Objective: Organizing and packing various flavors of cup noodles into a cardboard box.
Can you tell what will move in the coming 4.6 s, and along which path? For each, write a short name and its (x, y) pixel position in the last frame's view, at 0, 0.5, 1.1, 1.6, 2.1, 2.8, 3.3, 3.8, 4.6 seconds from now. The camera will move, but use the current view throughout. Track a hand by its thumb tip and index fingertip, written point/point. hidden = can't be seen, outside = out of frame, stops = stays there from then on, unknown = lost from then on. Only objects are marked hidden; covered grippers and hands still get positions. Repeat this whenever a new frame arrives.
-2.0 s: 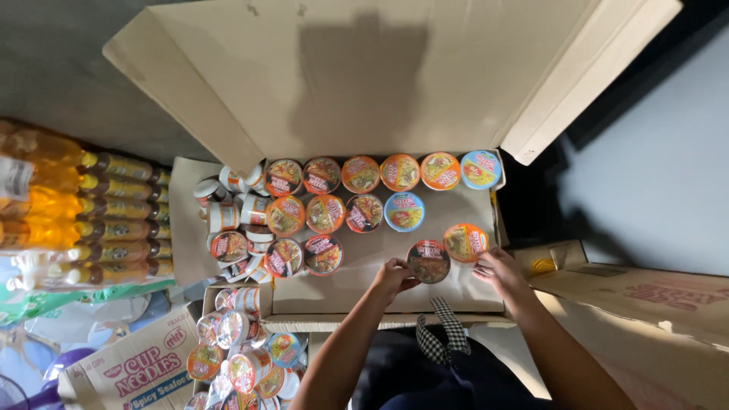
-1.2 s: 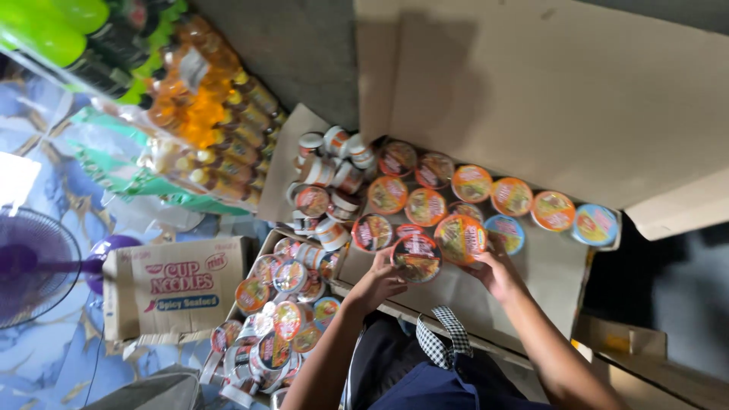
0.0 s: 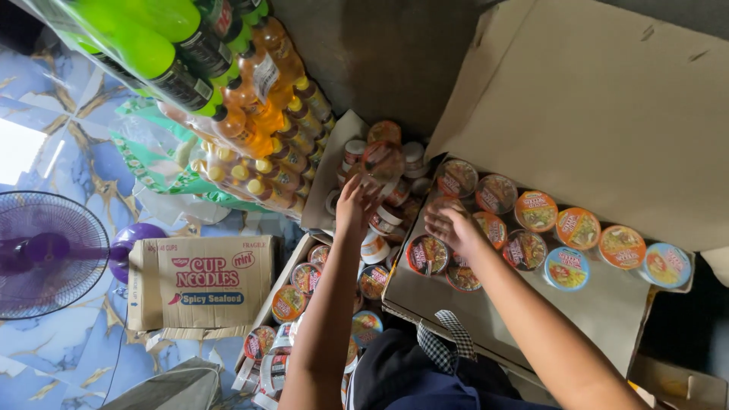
dark brown noodle cup: (382, 163) (413, 171) stops
red and black noodle cup: (427, 255) (427, 255) (418, 261) (415, 281) (423, 290) (437, 294) (426, 275) (355, 199) (330, 143)
red and black noodle cup: (464, 274) (464, 274) (464, 274) (459, 285) (467, 284) (469, 287) (468, 280) (401, 204) (381, 152)
left hand: (361, 186)/(361, 174) (415, 216)/(417, 206) (426, 256)/(416, 229) (414, 276)/(409, 256) (416, 285)/(404, 283) (442, 299)/(438, 265) (425, 271)/(425, 263) (345, 204)/(345, 198) (385, 202)/(383, 195)
right hand: (442, 209)/(436, 201) (495, 234)/(489, 225) (511, 280)/(503, 271) (484, 292)/(479, 279) (483, 297)/(486, 298) (481, 296)/(501, 281) (489, 292)/(487, 278) (421, 215)/(412, 217) (465, 214)/(458, 207)

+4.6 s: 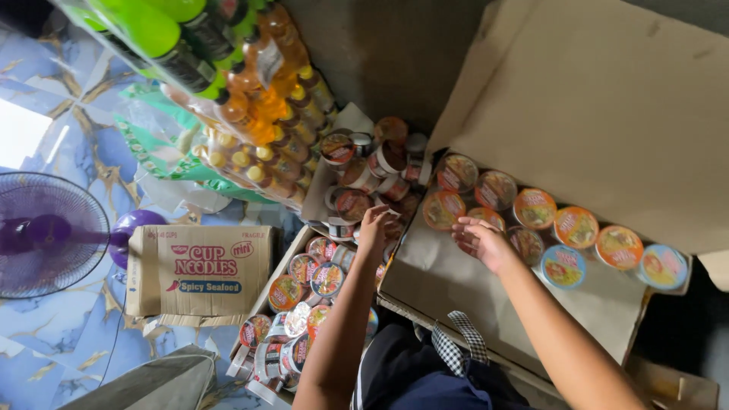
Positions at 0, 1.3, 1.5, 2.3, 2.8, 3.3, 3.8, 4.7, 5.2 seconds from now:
dark brown noodle cup: (523, 246) (523, 246) (520, 269) (513, 273) (503, 278) (439, 271) (329, 239) (288, 235) hidden
light blue noodle cup: (563, 268) (563, 268) (565, 293) (552, 291) (547, 290) (483, 269) (376, 236) (335, 258) (335, 258)
left hand: (390, 214)/(388, 207) (485, 274)/(482, 275) (481, 273)/(477, 276) (481, 276)/(470, 275) (474, 278)/(463, 273) (418, 276)/(418, 257) (317, 252)/(317, 239) (376, 234)/(377, 226) (402, 226)/(403, 217)
right hand: (468, 228)/(461, 220) (557, 319)/(553, 311) (551, 313)/(547, 308) (543, 309)/(552, 314) (551, 308)/(552, 307) (504, 282)/(493, 262) (397, 247)/(392, 235) (462, 261)/(456, 253) (486, 260)/(486, 252)

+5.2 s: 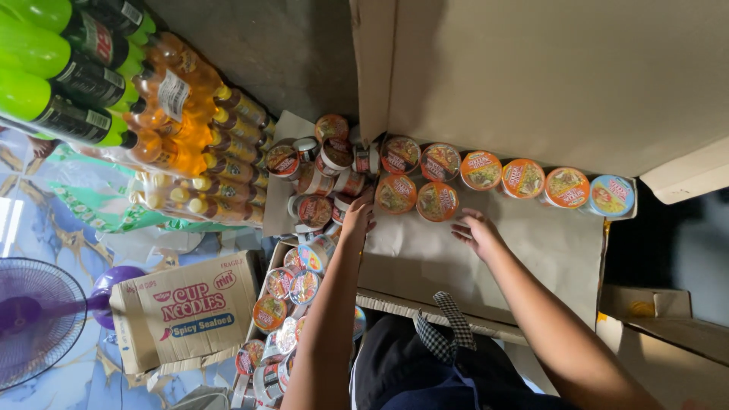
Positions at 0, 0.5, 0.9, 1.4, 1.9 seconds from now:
orange noodle cup: (395, 192) (398, 192) (400, 200) (398, 208) (401, 209)
left hand: (372, 204)/(371, 194) (390, 189)/(381, 177) (392, 204)/(384, 191) (397, 210)/(384, 210) (402, 215)/(380, 199)
right hand: (463, 217)/(462, 209) (466, 206)/(464, 200) (462, 209)/(460, 199) (449, 207)/(448, 209) (447, 208)/(452, 210)

